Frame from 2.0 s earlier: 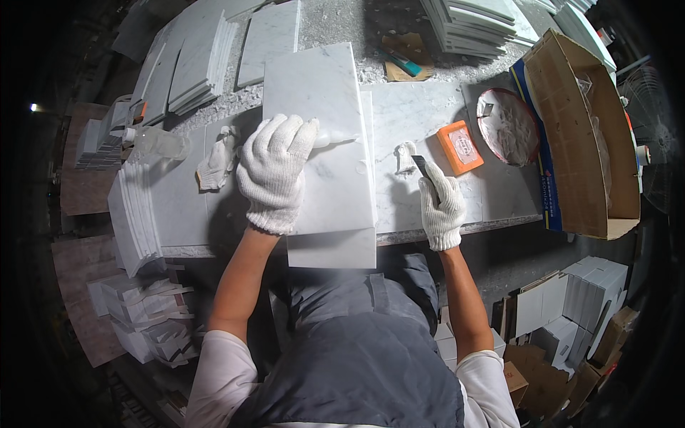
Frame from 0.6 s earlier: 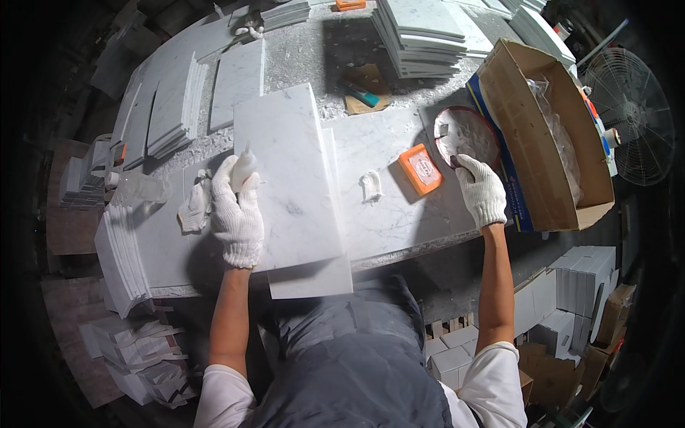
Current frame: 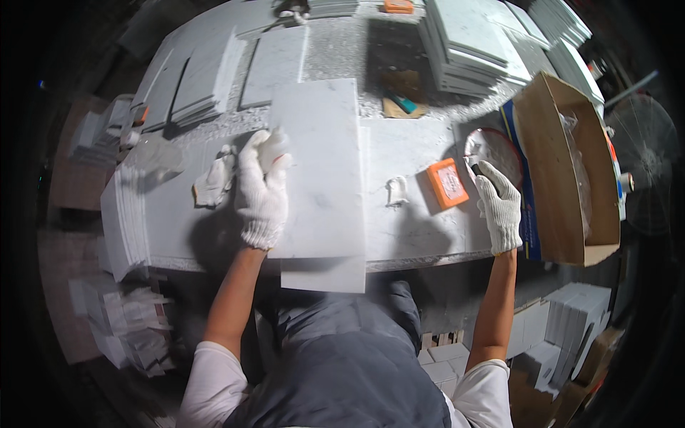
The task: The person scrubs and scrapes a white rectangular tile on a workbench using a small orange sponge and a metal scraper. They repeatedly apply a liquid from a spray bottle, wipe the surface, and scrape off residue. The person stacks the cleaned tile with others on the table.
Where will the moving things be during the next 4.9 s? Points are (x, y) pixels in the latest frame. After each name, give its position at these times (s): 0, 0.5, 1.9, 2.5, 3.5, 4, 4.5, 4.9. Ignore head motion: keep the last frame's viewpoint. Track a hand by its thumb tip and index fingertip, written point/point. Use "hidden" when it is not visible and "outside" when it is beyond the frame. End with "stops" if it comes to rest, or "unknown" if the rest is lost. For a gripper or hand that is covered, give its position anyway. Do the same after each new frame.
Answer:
small white squeeze bottle: (274, 148) (281, 126) (282, 125) (283, 123) (292, 136) stops
flat metal scraper blade: (475, 168) (348, 132) (337, 137) (340, 139) (408, 195) stops
left hand: (283, 155)/(262, 136) (297, 137)/(276, 134) (297, 136)/(277, 135) (297, 135)/(278, 137) (279, 145)/(286, 117) stops
right hand: (479, 180)/(478, 166) (357, 140)/(355, 126) (354, 156)/(352, 140) (354, 155)/(348, 138) (408, 215)/(410, 189) stops

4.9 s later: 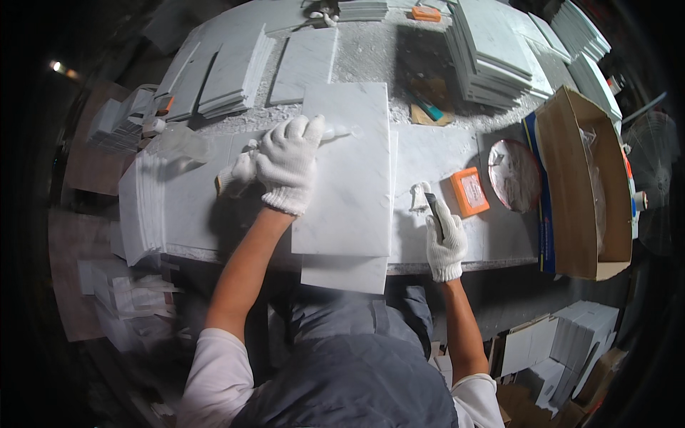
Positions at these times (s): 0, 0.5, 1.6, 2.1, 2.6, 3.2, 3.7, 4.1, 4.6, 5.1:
small white squeeze bottle: (324, 135) (309, 126) (297, 132) (295, 120) (298, 118) (300, 119) (300, 118) (299, 119) (297, 113) (295, 109)
flat metal scraper blade: (431, 201) (510, 197) (503, 187) (440, 152) (350, 97) (345, 94) (336, 94) (337, 104) (373, 146) (405, 231)
left hand: (304, 141)/(315, 120) (311, 136)/(300, 115) (309, 139)/(291, 141) (307, 126)/(292, 126) (309, 123)/(295, 124) (309, 123)/(299, 124) (309, 123)/(299, 125) (309, 123)/(299, 123) (307, 120)/(288, 115) (293, 119)/(286, 105)
right hand: (431, 221)/(437, 198) (508, 209)/(516, 193) (503, 196)/(507, 184) (442, 162)/(443, 146) (358, 106)/(356, 97) (352, 107)/(356, 92) (342, 102)/(345, 94) (349, 115)/(349, 106) (381, 171)/(375, 143) (403, 254)/(408, 231)

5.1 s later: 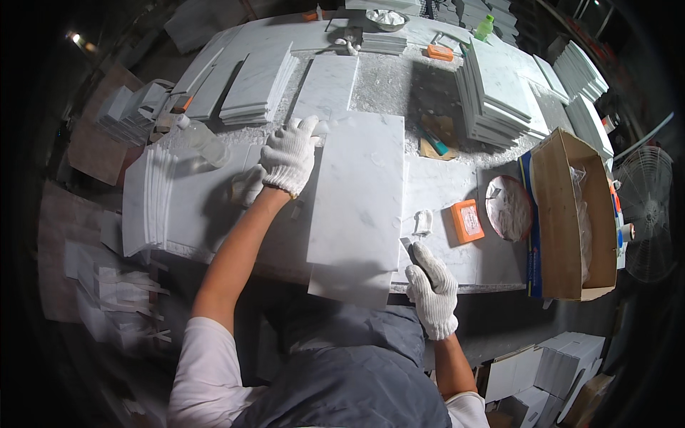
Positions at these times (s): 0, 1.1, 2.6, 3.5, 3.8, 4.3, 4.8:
small white squeeze bottle: (318, 129) (325, 126) (315, 126) (265, 226) stops
flat metal scraper blade: (410, 250) (416, 250) (423, 251) (419, 263) (436, 262) (431, 261) (446, 279)
left hand: (314, 139)/(310, 124) (316, 128)/(314, 126) (316, 133)/(307, 119) (270, 230)/(256, 225) (272, 232)/(257, 221) (278, 265)/(251, 247) (396, 248)/(390, 197)
right hand: (407, 271)/(412, 251) (413, 270)/(419, 249) (417, 270)/(423, 250) (422, 279)/(424, 261) (434, 279)/(442, 259) (420, 282)/(431, 262) (437, 293)/(433, 289)

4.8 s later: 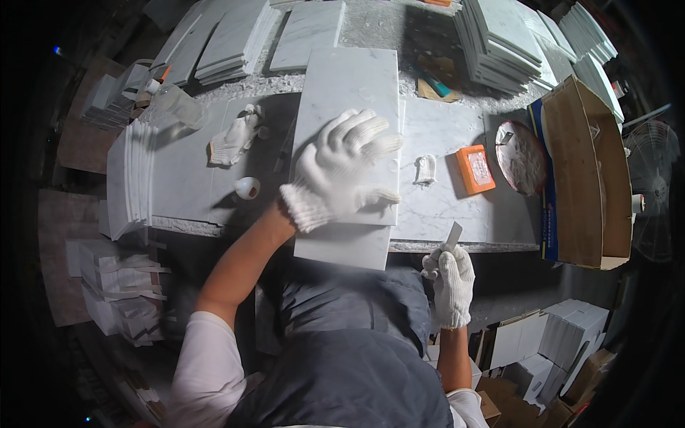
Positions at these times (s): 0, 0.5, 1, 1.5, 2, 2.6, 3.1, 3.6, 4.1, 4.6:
flat metal scraper blade: (454, 236) (454, 225) (413, 156) (383, 152) (379, 147) (383, 152) (381, 156) (377, 156) (376, 149) (396, 136)
left hand: (394, 199)/(384, 139) (387, 190)/(388, 147) (377, 224)/(365, 170) (369, 231)/(351, 189) (372, 232)/(350, 191) stops
right hand: (444, 253)/(439, 248) (447, 242)/(442, 235) (431, 175)/(429, 154) (407, 164)/(397, 145) (406, 160)/(394, 142) (408, 167)/(397, 148) (405, 171)/(396, 152) (408, 170)/(395, 153) (407, 162)/(391, 145) (418, 151)/(404, 132)

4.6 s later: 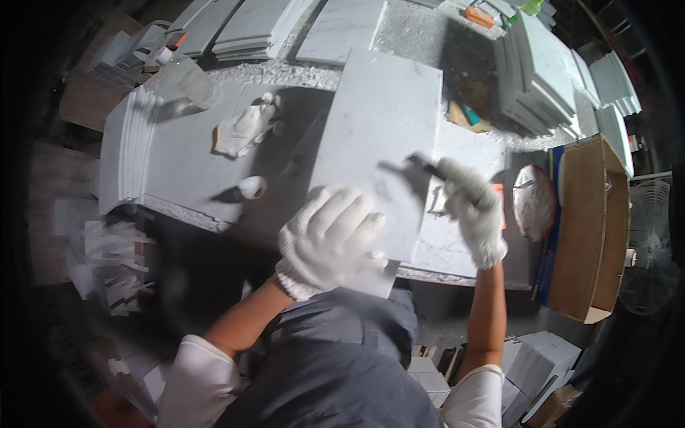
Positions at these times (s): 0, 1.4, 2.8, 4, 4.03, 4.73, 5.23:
flat metal scraper blade: (425, 165) (412, 140) (437, 109) (395, 101) (395, 101) (393, 106) (393, 126)
left hand: (389, 260)/(373, 218) (387, 262)/(373, 219) (412, 223)/(416, 176) (397, 233)/(391, 198) (397, 233)/(392, 198) (394, 229)/(392, 193) (398, 226)/(392, 194)
right hand: (445, 184)/(434, 162) (436, 162)/(425, 143) (453, 137)/(452, 118) (423, 120)/(410, 98) (423, 122)/(411, 99) (423, 130)/(409, 109) (431, 139)/(411, 125)

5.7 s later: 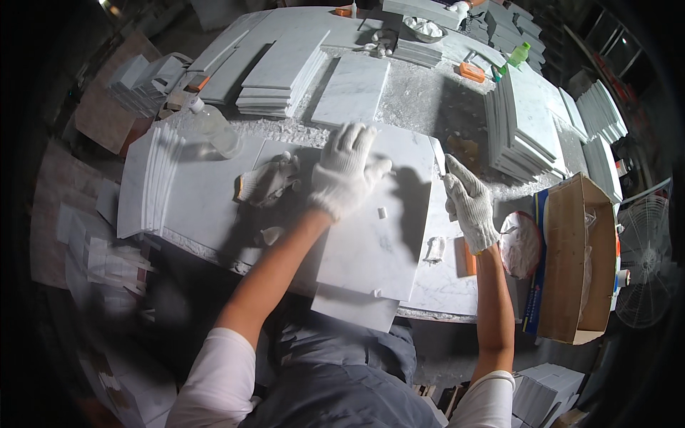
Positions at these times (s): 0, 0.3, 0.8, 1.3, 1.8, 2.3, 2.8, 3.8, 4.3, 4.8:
flat metal scraper blade: (439, 157) (425, 137) (381, 127) (377, 125) (374, 141) (382, 151) (472, 267) (463, 289) (453, 337) hidden
left hand: (386, 162)/(374, 133) (390, 163)/(382, 138) (389, 245)/(382, 203) (390, 248)/(384, 207) (391, 249)/(384, 206) (393, 242)/(382, 201) (391, 206)/(394, 181) (405, 369)/(443, 330) (386, 375)/(405, 354) (268, 317)/(265, 311)
right hand: (445, 175)/(447, 160) (432, 159)/(435, 140) (400, 141)/(392, 124) (400, 136)/(388, 122) (399, 149)/(385, 134) (405, 157)/(399, 133) (470, 289)/(471, 271) (453, 314)/(447, 302) (442, 349)/(434, 346) (415, 373)/(417, 370)

